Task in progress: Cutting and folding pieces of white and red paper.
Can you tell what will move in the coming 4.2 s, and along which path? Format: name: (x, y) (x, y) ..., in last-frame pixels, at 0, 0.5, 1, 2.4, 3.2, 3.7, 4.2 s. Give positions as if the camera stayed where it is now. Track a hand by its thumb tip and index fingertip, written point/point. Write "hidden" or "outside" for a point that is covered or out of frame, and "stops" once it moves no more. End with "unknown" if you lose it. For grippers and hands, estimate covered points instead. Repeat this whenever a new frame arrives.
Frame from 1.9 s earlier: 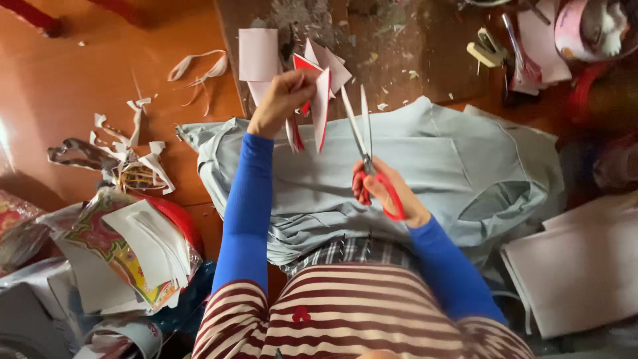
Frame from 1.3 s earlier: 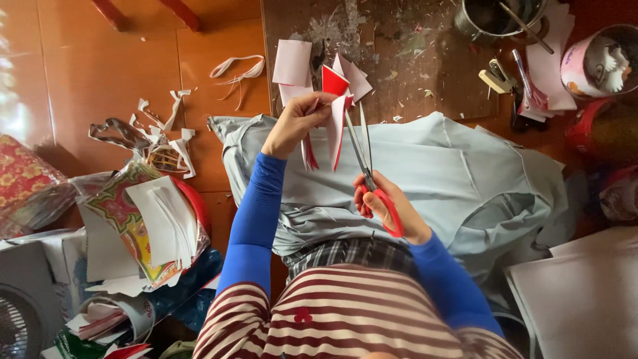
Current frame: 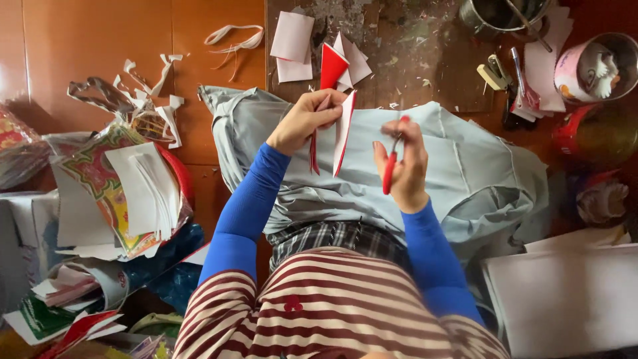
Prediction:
red-handled scissors: (395, 150) (383, 148) (369, 127) (424, 84) stops
bunch of white and red paper triangles: (342, 130) (341, 114) (342, 120) hidden (392, 90) (396, 82) (412, 64)
red folded paper triangle: (332, 66) (332, 66) (332, 66) (332, 66) (345, 74) (349, 73) hidden
white folded paper triangles with red inside: (354, 62) (354, 62) (354, 62) (354, 62) (354, 62) (354, 62) (372, 66)
left hand: (342, 111)/(351, 106) (342, 112)/(347, 120) (351, 91)/(351, 88) (306, 110)/(316, 116) (359, 85)/(334, 73) (352, 89)/(336, 74) (369, 96)/(375, 89)
right hand: (376, 140)/(393, 124) (360, 130)/(353, 119) (362, 113)/(360, 95) (324, 147)/(321, 129) (408, 102)/(404, 93) (410, 104)/(425, 82) (388, 97)/(383, 80)

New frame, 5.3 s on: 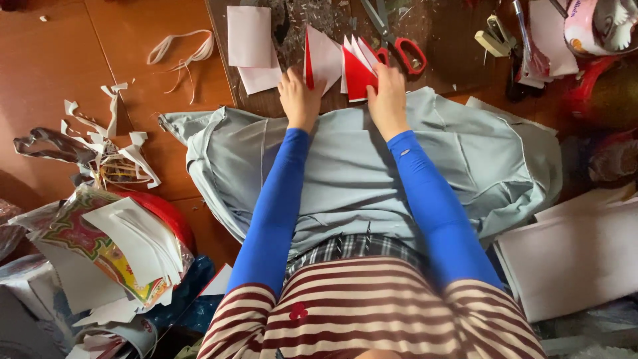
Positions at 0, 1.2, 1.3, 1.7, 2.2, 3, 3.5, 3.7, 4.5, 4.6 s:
bunch of white and red paper triangles: (361, 66) (374, 64) (374, 64) (374, 64) (374, 64) (374, 64) (351, 69) (352, 70) (331, 85) (330, 87)
white folded paper triangles with red inside: (321, 60) (334, 91) (330, 89) (335, 98) (358, 93) (336, 90) hidden hidden hidden hidden
left hand: (322, 81)/(303, 70) (328, 91)/(318, 68) (325, 88)/(317, 70) (329, 91)/(326, 81) (322, 109)/(318, 105) (344, 97)/(342, 76) (346, 83)/(350, 82) (345, 88)/(349, 78) (344, 80)/(336, 67) (345, 81)/(333, 66)
right hand: (369, 85)/(374, 66) (353, 100)/(354, 92) (349, 102)/(352, 95) (352, 90)/(351, 83) (395, 69)/(387, 74) (345, 107)/(341, 87) (355, 87)/(365, 54) (356, 74)/(378, 41) (336, 96)/(338, 79) (336, 94)/(333, 80)

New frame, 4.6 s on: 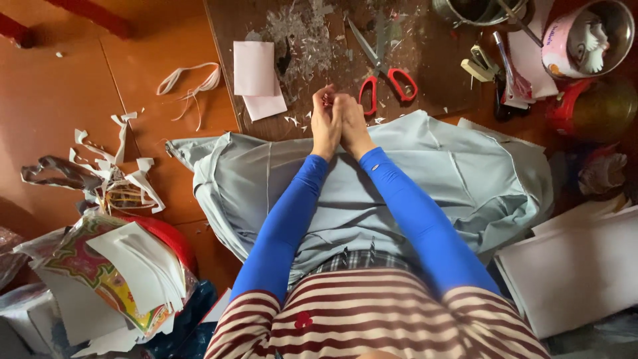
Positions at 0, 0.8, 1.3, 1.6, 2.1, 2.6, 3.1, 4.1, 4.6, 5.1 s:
red-handled scissors: (381, 68) (381, 68) (381, 68) (381, 68) (381, 68) (381, 68) (381, 68) (325, 137) stops
bunch of white and red paper triangles: (329, 100) (412, 42) (419, 42) stops
folded white paper sheet: (253, 68) (249, 63) (255, 64) (258, 61) (318, 75) (314, 95) (296, 70) (293, 75) stops
left hand: (341, 98)/(330, 85) (241, 71)/(224, 59) (244, 84)/(229, 67) (241, 77)/(237, 72) (302, 90)/(310, 86) (285, 73)/(297, 77) (304, 88)/(304, 82) (294, 92)/(294, 86) (294, 94)/(294, 86) (290, 90)/(294, 87)
right hand: (333, 109)/(330, 97) (426, 61)/(420, 59) (432, 59)/(456, 42) (372, 85)/(381, 82) (341, 92)/(336, 96) (335, 109)/(339, 118) (356, 90)/(352, 92) (323, 152)/(323, 138) (324, 153)/(323, 139) (326, 152)/(328, 146)

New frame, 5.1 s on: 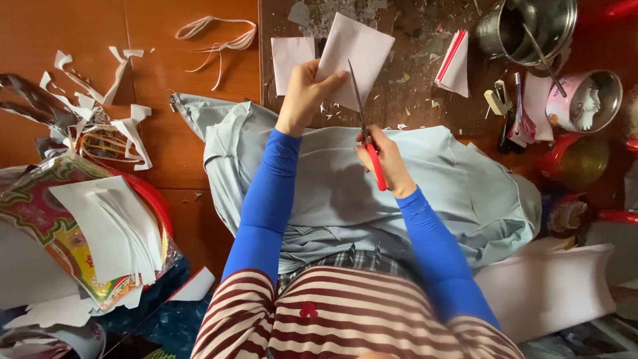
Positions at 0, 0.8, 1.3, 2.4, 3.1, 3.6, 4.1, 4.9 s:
red-handled scissors: (366, 135) (358, 134) (361, 133) (359, 142) (359, 106) (350, 101) (344, 95) (414, 67)
folded white paper sheet: (353, 61) (351, 64) (360, 74) (351, 89) (346, 89) (339, 87) (333, 79) (337, 59)
left hand: (344, 72)/(344, 70) (340, 75)/(340, 74) (350, 87)/(350, 86) (343, 68)/(342, 75) (348, 71)/(348, 77) (340, 63)/(341, 70) (335, 58)/(335, 65) (339, 63)/(343, 60)
right hand: (357, 148)/(360, 142) (350, 146)/(353, 148) (349, 139)/(351, 143) (346, 137)/(350, 144) (349, 118)/(348, 116) (342, 112)/(342, 109) (336, 105)/(335, 101) (397, 94)/(392, 94)

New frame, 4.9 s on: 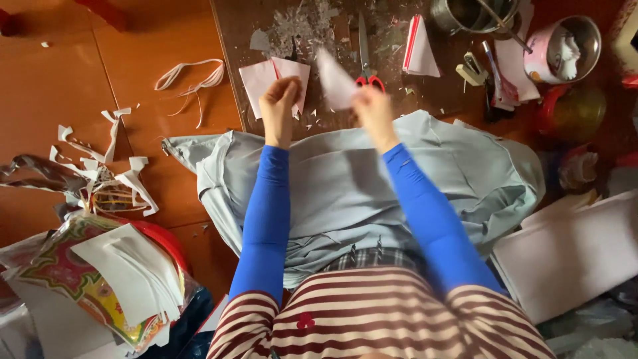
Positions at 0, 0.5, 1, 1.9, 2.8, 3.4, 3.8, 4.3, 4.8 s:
red-handled scissors: (366, 72) (366, 72) (366, 72) (366, 72) (370, 80) (342, 94) (357, 113) (334, 167) (332, 165)
folded white paper sheet: (291, 80) (284, 78) (333, 95) (323, 92) (292, 89) (290, 92) (278, 90) (282, 93) (283, 92)
white paper triangle: (337, 82) (428, 44) (434, 56) stops
left hand: (293, 83)/(297, 79) (294, 90)/(266, 82) (316, 106)/(314, 96) (324, 84)/(330, 76) (278, 78)/(284, 78) (271, 82)/(281, 82) (263, 79)/(277, 83) (271, 83)/(283, 90) (270, 84)/(282, 89)
right hand: (356, 95)/(352, 97) (437, 55)/(452, 40) (348, 96)/(353, 65) (340, 103)/(337, 98) (375, 106)/(385, 84) (323, 115)/(331, 103) (351, 132)/(352, 119) (335, 191)/(325, 178) (331, 187)/(325, 175)

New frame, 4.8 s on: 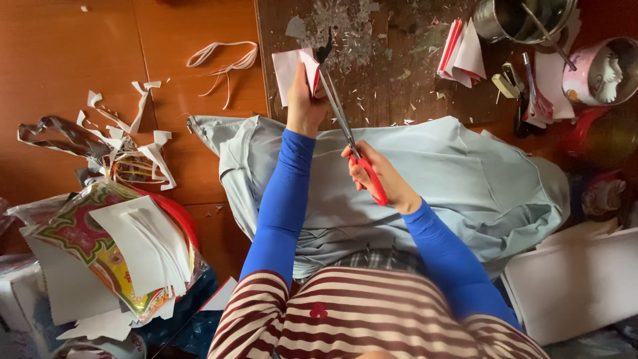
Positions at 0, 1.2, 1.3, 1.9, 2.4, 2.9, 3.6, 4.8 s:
red-handled scissors: (353, 148) (369, 123) (376, 94) (375, 69) stops
folded white paper sheet: (311, 71) (318, 69) (324, 68) (349, 76) (470, 45) (462, 44) (472, 44) (477, 76)
folded white paper sheet: (285, 74) (285, 74) (285, 74) (285, 74) (285, 74) (293, 64) (290, 66) (370, 79)
left hand: (299, 61)/(311, 67) (296, 57)/(312, 63) (296, 55)/(312, 61) (330, 59)/(333, 70) (277, 64)/(267, 60) (293, 83)/(270, 70) (287, 79)/(271, 71) (350, 78)/(361, 72)
right hand: (349, 168)/(344, 157) (372, 131)/(359, 135) (365, 109)/(369, 107) (366, 101)/(362, 98) (475, 69)/(474, 69) (477, 65)/(476, 62) (474, 55)/(494, 40) (400, 97)/(397, 100)

